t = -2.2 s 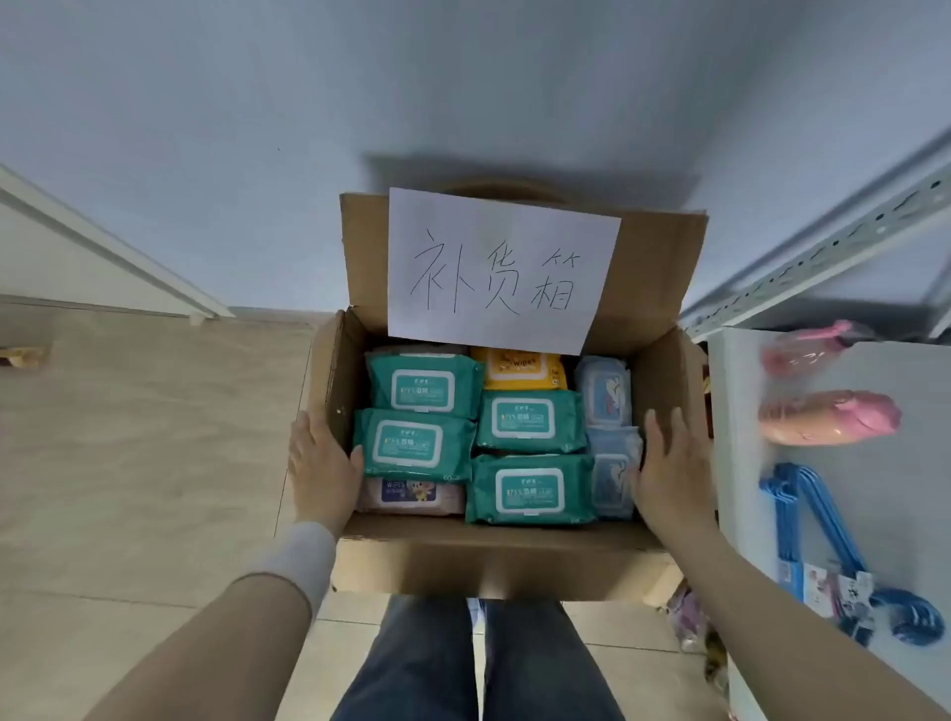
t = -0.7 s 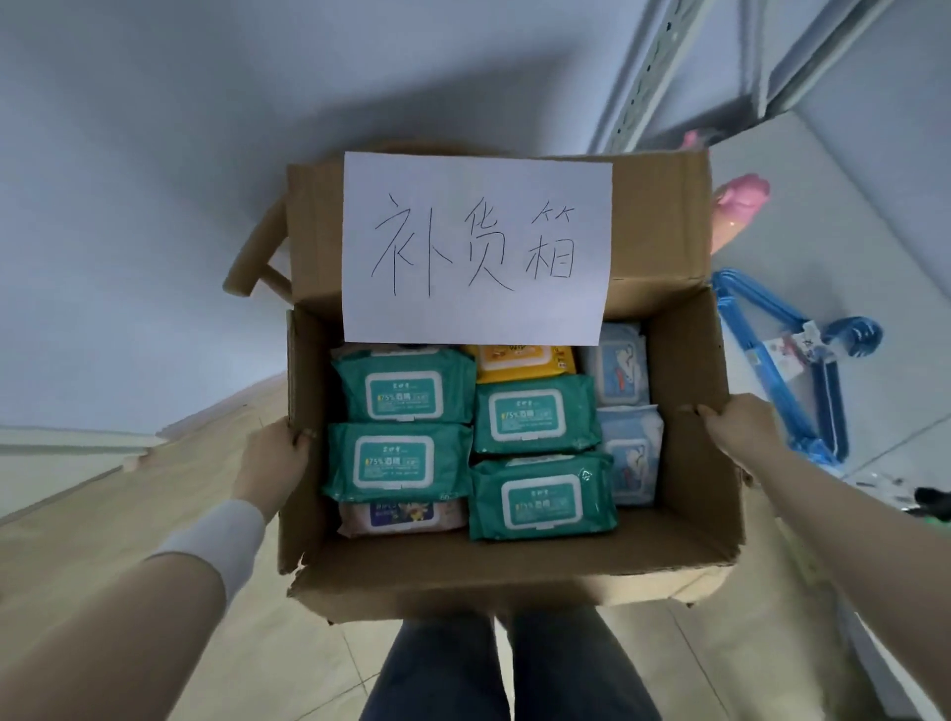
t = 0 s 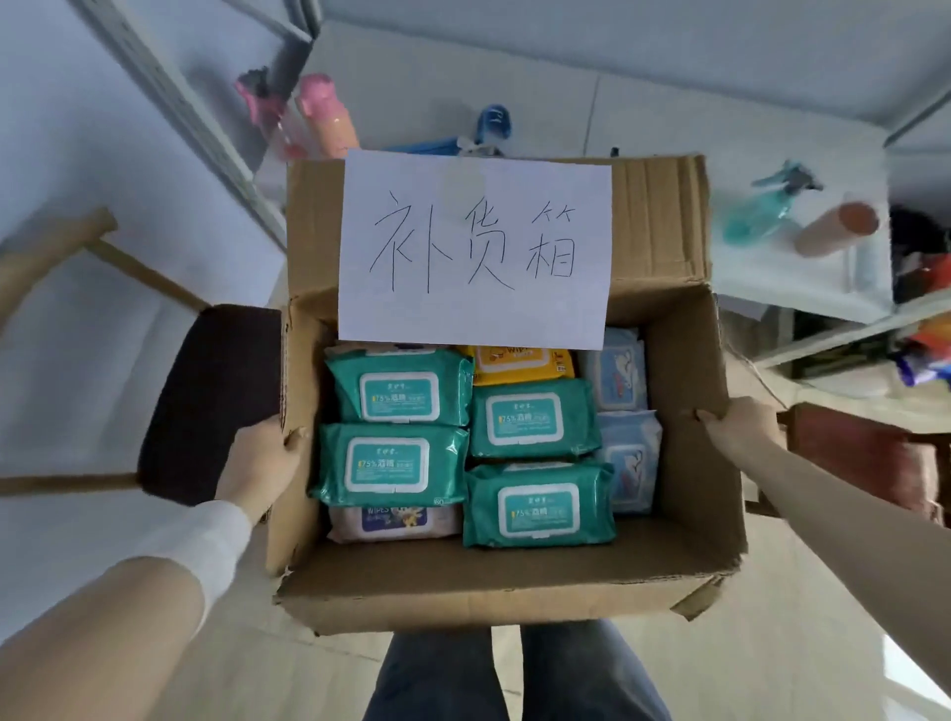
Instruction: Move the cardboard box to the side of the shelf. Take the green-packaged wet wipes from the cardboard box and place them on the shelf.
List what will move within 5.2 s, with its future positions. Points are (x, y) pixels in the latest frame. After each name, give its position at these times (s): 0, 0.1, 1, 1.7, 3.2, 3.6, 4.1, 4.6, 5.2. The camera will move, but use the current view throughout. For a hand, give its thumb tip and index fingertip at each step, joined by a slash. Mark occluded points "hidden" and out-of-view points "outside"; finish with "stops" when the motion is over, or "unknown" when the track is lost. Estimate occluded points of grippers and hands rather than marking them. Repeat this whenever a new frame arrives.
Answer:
cardboard box with paper sign: (502, 413) (551, 425) (903, 527) outside (912, 501) stops
green wet wipes pack: (389, 464) (389, 464) (389, 464) (389, 464) (389, 464) (389, 464) (890, 417) (932, 424) outside
green wet wipes pack: (538, 505) (538, 505) (538, 505) (538, 505) (538, 505) (538, 505) (745, 508) (834, 540) outside
left hand: (298, 427)/(290, 445) (350, 410)/(341, 424) (837, 324)/(815, 314) outside (936, 365)/(922, 360) (945, 404)/outside (900, 414)/(916, 388) (924, 410)/(937, 403) outside
right hand: (699, 409)/(719, 425) (752, 453)/(769, 472) outside outside (950, 646)/(933, 662) (908, 536)/(943, 590) (871, 506)/(852, 538) (943, 533)/(939, 556) outside

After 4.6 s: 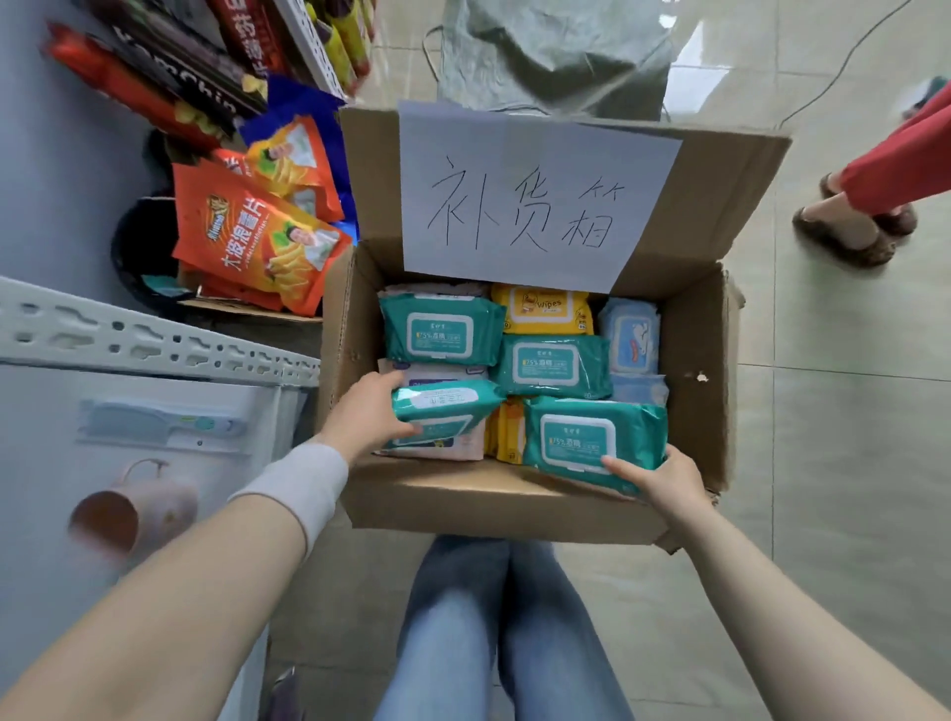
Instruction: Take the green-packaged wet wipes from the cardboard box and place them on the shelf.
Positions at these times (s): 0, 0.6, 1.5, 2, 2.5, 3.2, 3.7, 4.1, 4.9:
green wet wipes pack: (441, 410) outside hidden hidden hidden hidden hidden hidden hidden
green wet wipes pack: (591, 442) outside hidden hidden hidden hidden hidden hidden hidden
right hand: (599, 457)/(623, 444) outside/(767, 698) unknown

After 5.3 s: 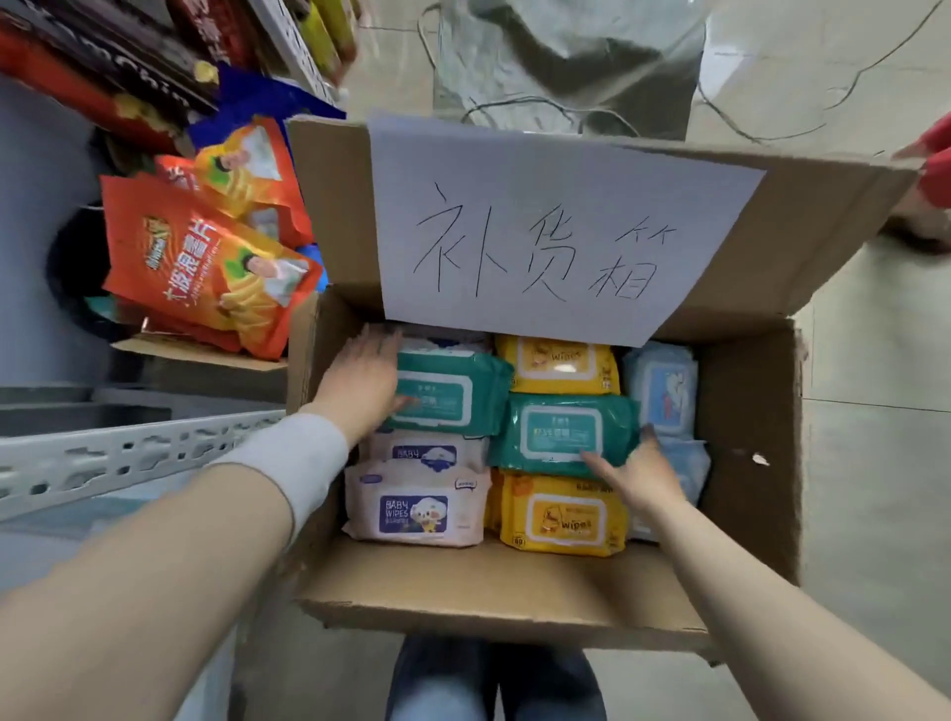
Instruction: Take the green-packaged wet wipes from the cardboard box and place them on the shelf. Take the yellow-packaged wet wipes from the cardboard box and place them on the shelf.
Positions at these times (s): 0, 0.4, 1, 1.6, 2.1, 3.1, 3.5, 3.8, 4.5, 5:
green wet wipes pack: (565, 434) (561, 433) (591, 461) outside hidden hidden hidden hidden hidden hidden
left hand: (411, 395)/(395, 326) (405, 399)/(406, 350) (411, 424)/(397, 382) unknown
right hand: (578, 455)/(623, 430) (574, 451)/(599, 444) (596, 481)/(610, 465) outside unknown

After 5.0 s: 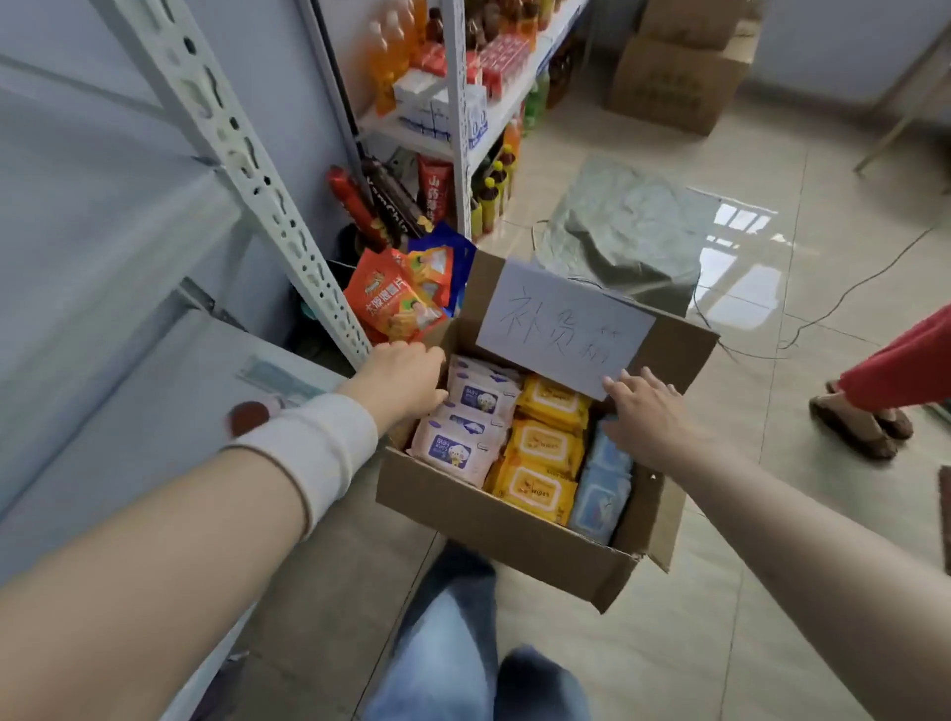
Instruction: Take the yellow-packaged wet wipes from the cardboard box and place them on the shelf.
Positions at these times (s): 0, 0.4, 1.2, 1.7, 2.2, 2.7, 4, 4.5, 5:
yellow baby wipes pack: (554, 401) (554, 401) (559, 404) (534, 416) (456, 418) outside outside outside outside
yellow baby wipes pack: (533, 491) (533, 491) (538, 487) (578, 493) (555, 500) (219, 546) outside outside outside
left hand: (450, 387)/(438, 358) (491, 420)/(485, 407) (556, 397)/(527, 394) (534, 414)/(516, 395) (442, 395)/(428, 396) outside outside outside outside
right hand: (599, 417)/(603, 371) (581, 481)/(596, 455) (538, 488)/(550, 493) (576, 495)/(582, 493) (567, 520)/(563, 502) (260, 584)/(300, 507) outside outside outside

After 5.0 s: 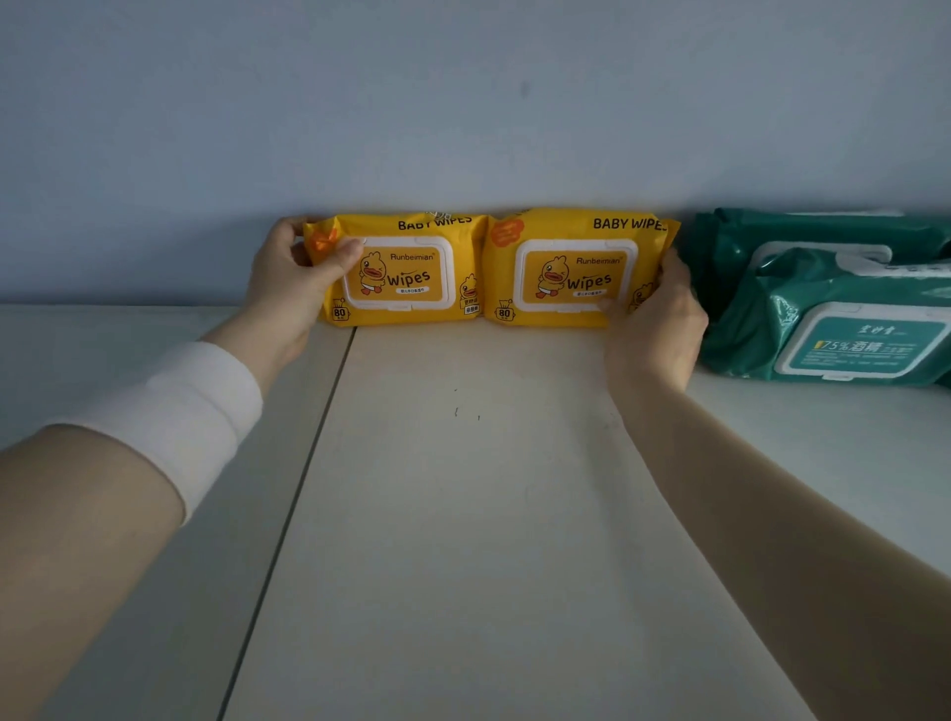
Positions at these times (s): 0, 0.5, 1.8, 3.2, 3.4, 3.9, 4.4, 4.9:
yellow baby wipes pack: (398, 271) (371, 266) stops
left hand: (358, 237)/(327, 220) (385, 383)/(367, 284) unknown
right hand: (615, 296)/(672, 239) (577, 418)/(635, 329) unknown

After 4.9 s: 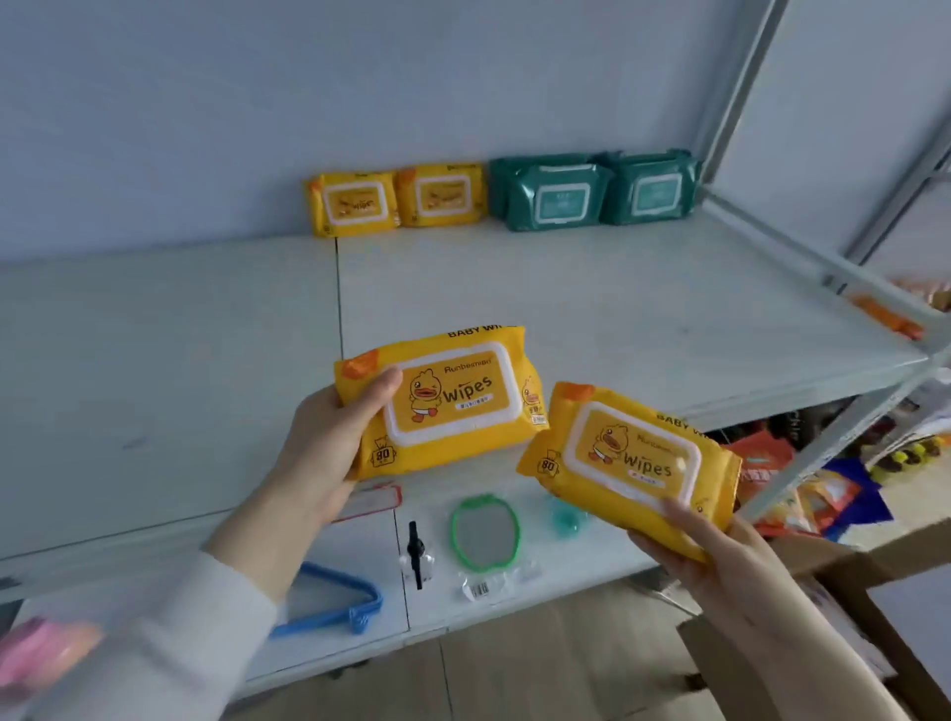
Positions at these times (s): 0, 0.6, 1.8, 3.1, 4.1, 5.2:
yellow baby wipes pack: (443, 398) (361, 234) (363, 200) hidden hidden hidden
yellow baby wipes pack: (632, 465) (473, 240) (444, 201) hidden hidden hidden
left hand: (400, 376)/(408, 376) (333, 220)/(338, 219) (369, 223)/(352, 177) outside outside/(884, 712) outside
right hand: (672, 503)/(645, 474) (493, 251)/(486, 244) (457, 251)/(484, 216) outside outside outside

